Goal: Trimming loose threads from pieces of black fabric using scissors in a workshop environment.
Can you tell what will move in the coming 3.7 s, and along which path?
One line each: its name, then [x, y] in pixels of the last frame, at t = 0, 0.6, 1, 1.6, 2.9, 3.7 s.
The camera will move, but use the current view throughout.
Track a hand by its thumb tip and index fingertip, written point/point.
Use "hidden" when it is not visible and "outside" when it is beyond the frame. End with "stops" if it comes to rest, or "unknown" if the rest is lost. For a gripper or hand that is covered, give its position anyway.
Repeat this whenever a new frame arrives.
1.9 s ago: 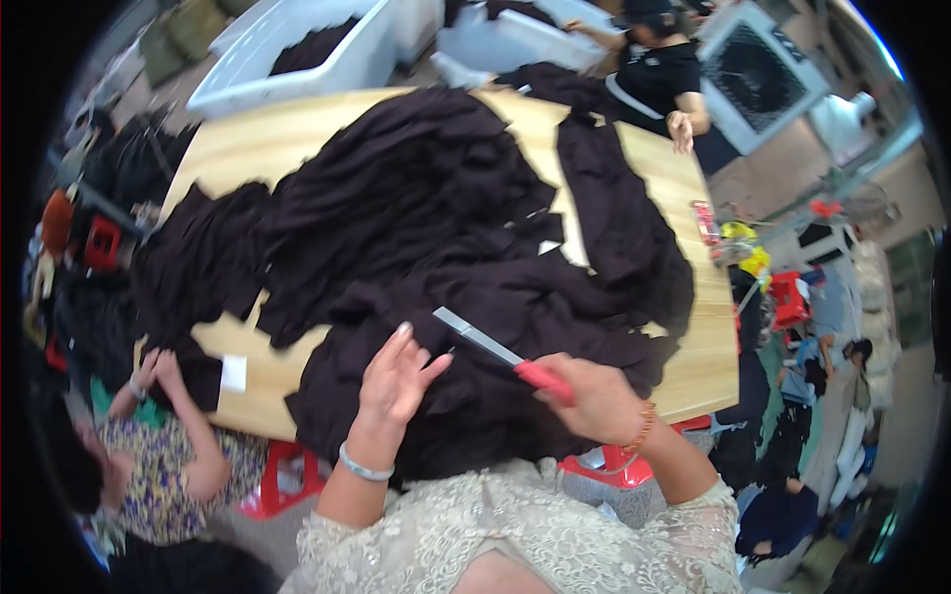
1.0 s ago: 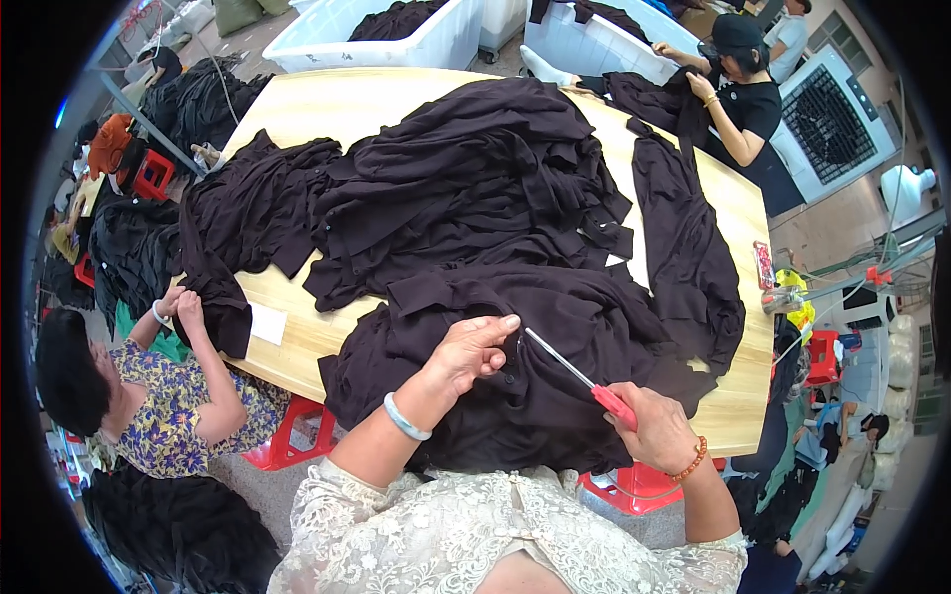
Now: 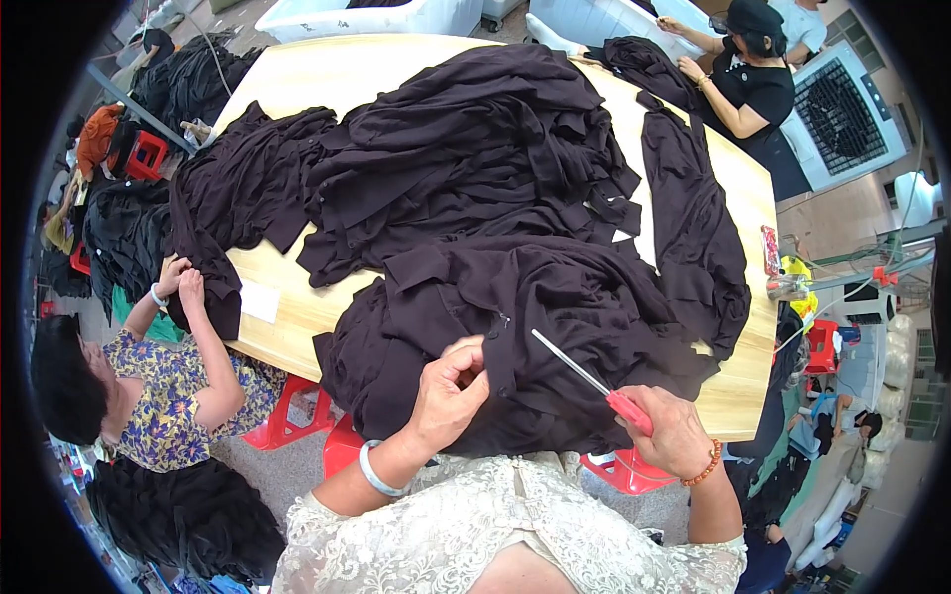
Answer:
red-handled thread trimmer: [611, 396] [602, 422] [593, 426] [566, 414] [579, 440] [556, 452]
black buttoned garment: [513, 334] [520, 337] [528, 334] [568, 345] [515, 334] [517, 323]
left hand: [502, 374]/[502, 349] [512, 365]/[496, 385] [512, 368]/[503, 377] [473, 385]/[486, 376] [487, 371]/[487, 371] [480, 367]/[484, 360]
right hand: [625, 423]/[624, 397] [624, 448]/[621, 423] [616, 458]/[617, 433] [590, 450]/[594, 423] [599, 473]/[602, 453] [584, 479]/[585, 458]

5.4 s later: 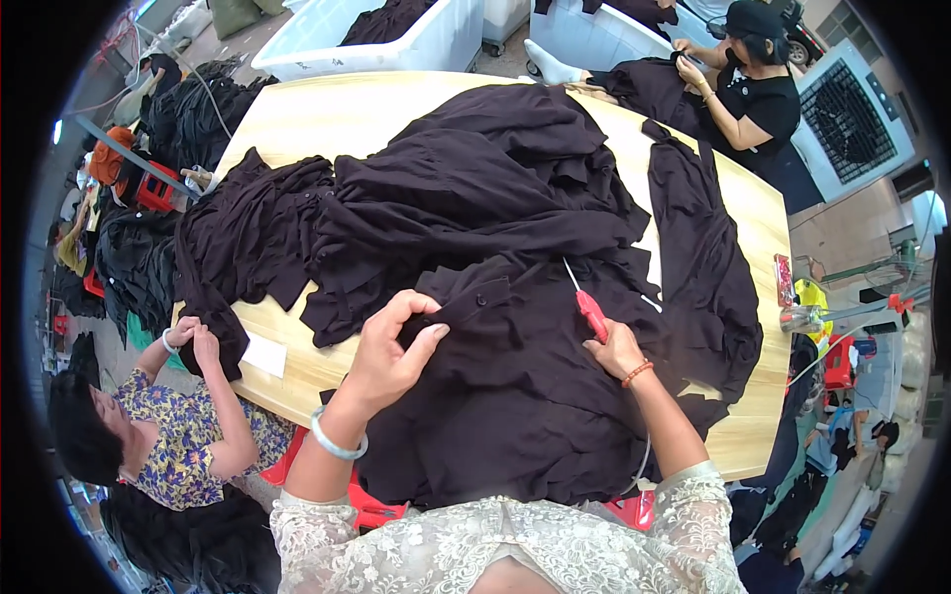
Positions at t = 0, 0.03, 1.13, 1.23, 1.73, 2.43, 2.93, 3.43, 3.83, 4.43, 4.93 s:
red-handled thread trimmer: [580, 293] [583, 293] [634, 418] [612, 434] [598, 464] [582, 494] [571, 517] [587, 463] [586, 455] [566, 463] [564, 449]
black buttoned garment: [513, 371] [513, 371] [507, 418] [506, 420] [514, 409] [515, 416] [507, 416] [508, 411] [509, 410] [505, 411] [500, 412]
left hand: [437, 331]/[430, 317] [435, 339]/[427, 323] [486, 502]/[456, 458] [491, 487]/[457, 450] [493, 456]/[488, 457] [490, 505]/[486, 493] [468, 502]/[465, 495] [453, 416]/[462, 426] [464, 419]/[459, 439] [449, 425]/[452, 434] [417, 384]/[415, 396]
right hand: [584, 345]/[600, 335] [589, 345]/[603, 335] [646, 447]/[652, 434] [637, 455]/[637, 440] [631, 481]/[630, 464] [623, 504]/[612, 490] [618, 523]/[607, 507] [624, 481]/[611, 461] [619, 472]/[611, 454] [606, 479]/[603, 460] [598, 469]/[589, 449]

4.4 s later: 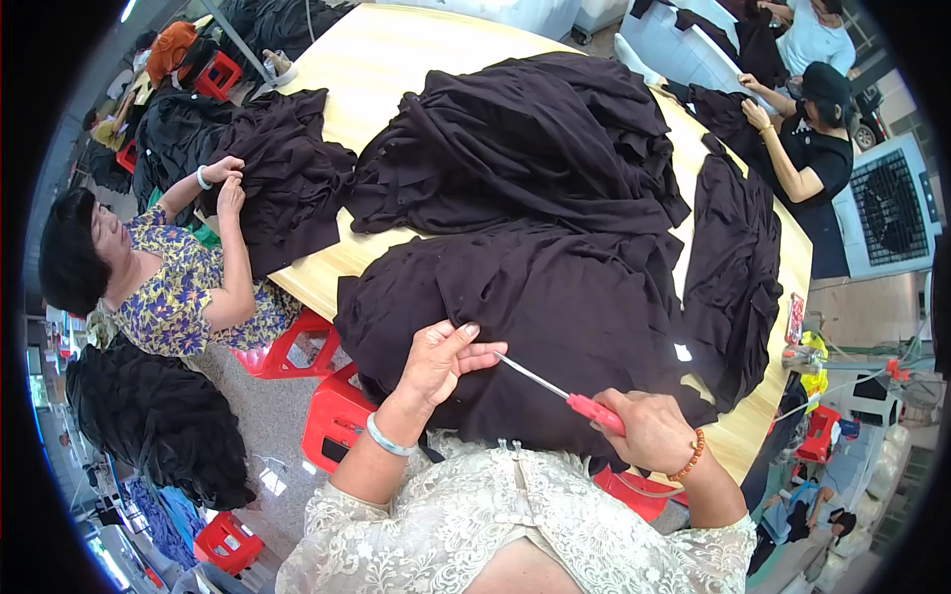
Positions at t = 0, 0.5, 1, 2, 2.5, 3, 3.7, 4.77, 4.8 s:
red-handled thread trimmer: [571, 398] [575, 379] [558, 356] [680, 149] [642, 269] [564, 416] [539, 382] [624, 361] [652, 356]
black buttoned garment: [523, 336] [525, 335] [521, 338] [573, 70] [542, 145] stops
left hand: [471, 325]/[471, 335] [455, 274]/[449, 284] [452, 301]/[452, 307] outside [432, 377]/[428, 367] [455, 359]/[451, 363] [453, 336]/[453, 332] [452, 353]/[440, 302] [452, 360]/[443, 306]
right hand: [605, 425]/[607, 405] [602, 409]/[599, 384] [583, 395]/[592, 377] [694, 190]/[703, 161] [649, 302]/[651, 290] [602, 442]/[607, 424] [577, 415]/[583, 395] [643, 395]/[647, 377] [662, 391]/[666, 372]

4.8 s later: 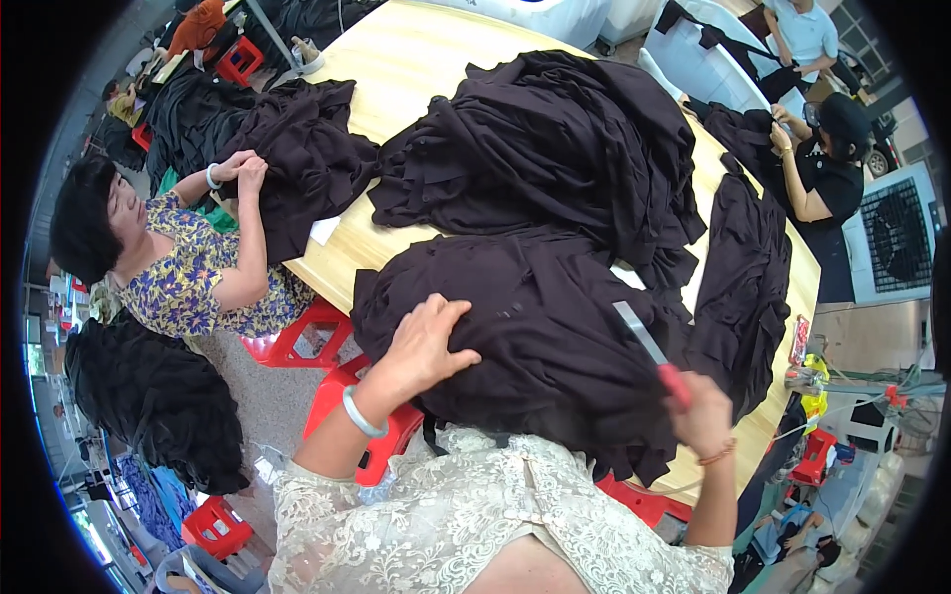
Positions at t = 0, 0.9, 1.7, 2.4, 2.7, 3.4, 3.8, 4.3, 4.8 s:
red-handled thread trimmer: [664, 367] [640, 420] [620, 433] [598, 433] [587, 442] [623, 431] [583, 378] [710, 133] [649, 338]
black buttoned garment: [528, 339] [557, 347] [549, 343] [542, 342] [545, 339] [553, 333] [597, 333] [595, 63] [569, 141]
left hand: [471, 358]/[466, 304] [571, 374]/[563, 373] [512, 387]/[507, 372] [502, 388]/[502, 380] [501, 387]/[502, 379] [554, 365]/[547, 356] [567, 288]/[572, 272] outside [406, 380]/[384, 359]
right hand: [671, 401]/[677, 382] [649, 447]/[655, 431] [636, 454]/[639, 437] [627, 460]/[630, 441] [623, 466]/[622, 447] [638, 459]/[646, 444] [602, 412]/[610, 394] [722, 175]/[728, 147] [631, 375]/[649, 340]

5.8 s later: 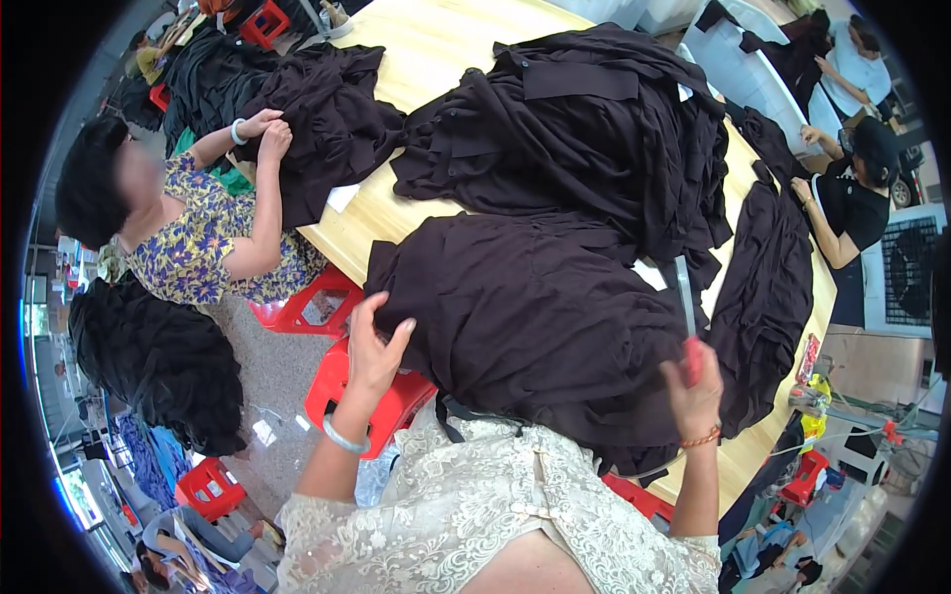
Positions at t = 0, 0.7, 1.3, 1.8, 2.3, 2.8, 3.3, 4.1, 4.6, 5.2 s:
red-handled thread trimmer: [692, 340] [608, 378] [557, 379] [718, 320] [666, 328] [682, 356] [604, 418] [669, 337] [645, 390] [622, 394]
black buttoned garment: [528, 324] [524, 328] [464, 339] [558, 315] [549, 318] [559, 319] [569, 321] [548, 319] stops
left hand: [406, 324]/[387, 299] [394, 361]/[375, 371] [239, 411]/[279, 238] [475, 268]/[473, 241] [510, 341]/[508, 340] [553, 314]/[555, 320] [541, 297]/[539, 295] [518, 350]/[518, 320] [506, 351]/[505, 336] [515, 354]/[509, 340]
right hand: [668, 367]/[691, 346] [595, 410]/[614, 379] [550, 407]/[563, 371] [697, 348]/[719, 332] [658, 358]/[667, 334] [672, 383]/[684, 367] [627, 439]/[639, 425] [661, 366]/[672, 338] [646, 416]/[649, 380] [632, 419]/[629, 385]

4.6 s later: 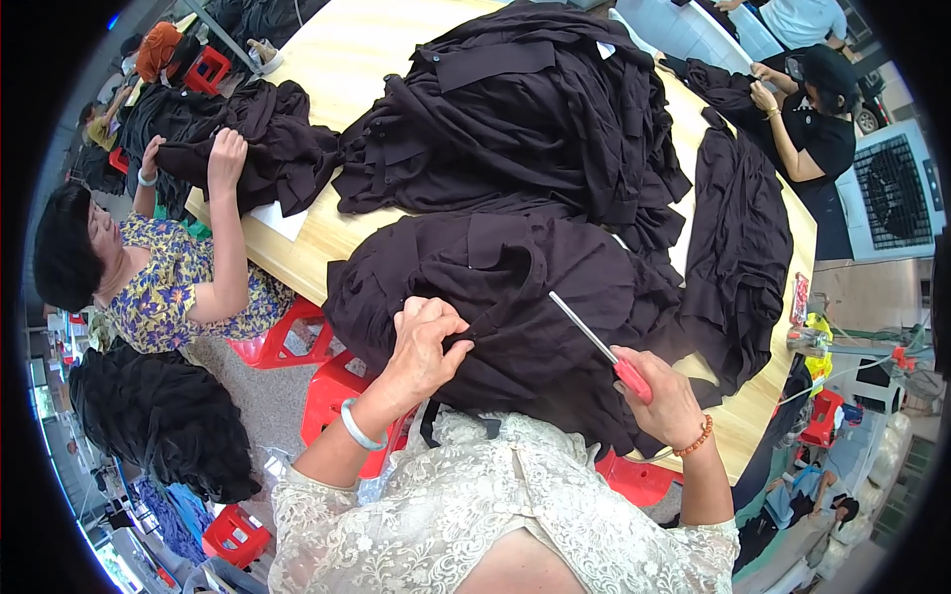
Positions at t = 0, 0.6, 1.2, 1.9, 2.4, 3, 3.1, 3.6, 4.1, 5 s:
red-handled thread trimmer: [617, 362] [593, 371] [571, 389] [526, 315] [600, 300] [594, 303] [614, 320] [608, 398] [564, 391] [616, 138]
black buttoned garment: [508, 309] [506, 311] [505, 308] [508, 307] [523, 307] [527, 308] [525, 307] [523, 312] [526, 307] [517, 91]
left hand: [466, 347]/[461, 331] [476, 347]/[467, 335] [461, 340]/[460, 333] [508, 355]/[506, 346] [496, 332]/[501, 321] [509, 340]/[510, 329] [505, 341]/[507, 331] [499, 344]/[496, 337] [473, 311]/[470, 305] [414, 106]/[402, 82]
right hand: [624, 390]/[618, 352] [609, 395]/[598, 360] [600, 411]/[590, 385] [543, 353]/[523, 318] [586, 341]/[575, 313] [595, 338]/[586, 306] [612, 353]/[605, 320] [619, 426]/[621, 397] [584, 420]/[575, 390] [634, 166]/[650, 169]

